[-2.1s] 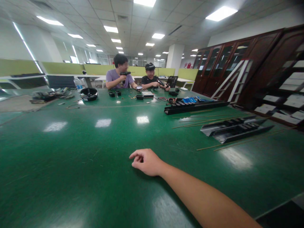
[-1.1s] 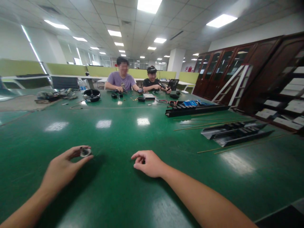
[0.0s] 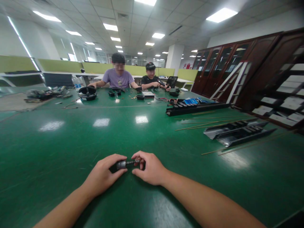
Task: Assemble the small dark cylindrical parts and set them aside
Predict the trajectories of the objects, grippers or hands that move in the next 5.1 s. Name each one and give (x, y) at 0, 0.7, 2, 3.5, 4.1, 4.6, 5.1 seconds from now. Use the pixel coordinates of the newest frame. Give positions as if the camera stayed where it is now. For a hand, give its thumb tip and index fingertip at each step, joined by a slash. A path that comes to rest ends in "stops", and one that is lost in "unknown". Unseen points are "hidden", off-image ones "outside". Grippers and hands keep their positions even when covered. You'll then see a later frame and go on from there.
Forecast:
right hand: (134, 172)/(132, 161) (133, 172)/(131, 163) (132, 172)/(131, 167) (133, 169)/(133, 167) (132, 169)/(134, 167) (133, 168)/(134, 165) (135, 167)/(135, 164)

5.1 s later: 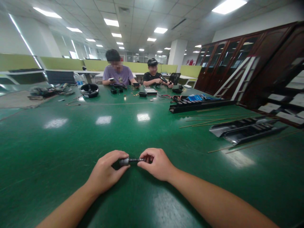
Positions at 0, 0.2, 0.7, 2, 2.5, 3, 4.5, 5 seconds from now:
right hand: (139, 164)/(140, 162) (140, 164)/(140, 162) (140, 163)/(141, 161) (141, 166)/(141, 163) (140, 167)/(141, 165) (140, 168)/(140, 165) (139, 171)/(139, 166) (140, 171)/(139, 166)

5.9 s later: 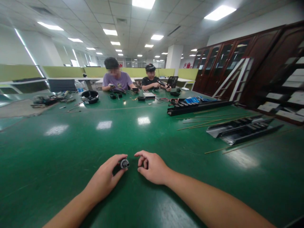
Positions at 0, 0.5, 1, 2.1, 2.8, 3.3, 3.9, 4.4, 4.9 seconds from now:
dark cylindrical part with metal shaft: (123, 164) (125, 169) (127, 165) (134, 174) (133, 176) (127, 172) (124, 170) (125, 170) (126, 172)
left hand: (125, 168)/(127, 158) (126, 172)/(130, 163) (128, 172)/(129, 160) (129, 180)/(135, 169) (130, 182)/(133, 171) (126, 178)/(132, 168) (127, 175)/(132, 166) (127, 175)/(130, 166) (128, 177)/(131, 169)
right hand: (140, 170)/(134, 159) (135, 176)/(133, 163) (136, 176)/(133, 163) (132, 185)/(128, 172) (129, 195)/(133, 175) (131, 185)/(135, 171) (135, 177)/(135, 169) (136, 175)/(133, 165) (135, 175)/(133, 170)

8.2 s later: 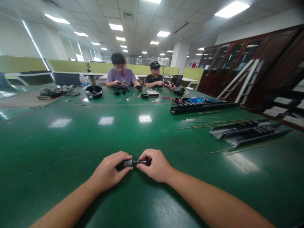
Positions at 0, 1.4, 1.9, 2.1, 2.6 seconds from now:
dark cylindrical part with metal shaft: (128, 163) (125, 160) (124, 159) (124, 159) (118, 152)
left hand: (129, 167)/(132, 160) (126, 164)/(129, 158) (126, 163)/(129, 155) (125, 162)/(129, 156) (121, 157)/(121, 147)

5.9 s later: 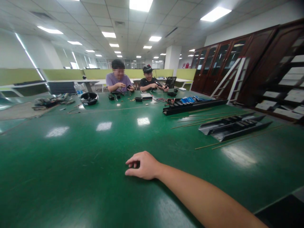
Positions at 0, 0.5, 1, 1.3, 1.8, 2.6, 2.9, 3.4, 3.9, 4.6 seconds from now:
dark cylindrical part with metal shaft: hidden hidden hidden (117, 152) (121, 159) (122, 158) (120, 153) (126, 161) (123, 158) (125, 158)
right hand: (125, 176)/(126, 166) (125, 176)/(125, 165) (128, 168)/(126, 161) (133, 159)/(129, 150) (132, 164)/(128, 153) (131, 165)/(128, 156) (128, 166)/(127, 156) (129, 163)/(125, 154) (125, 166)/(123, 156) (133, 164)/(127, 154)

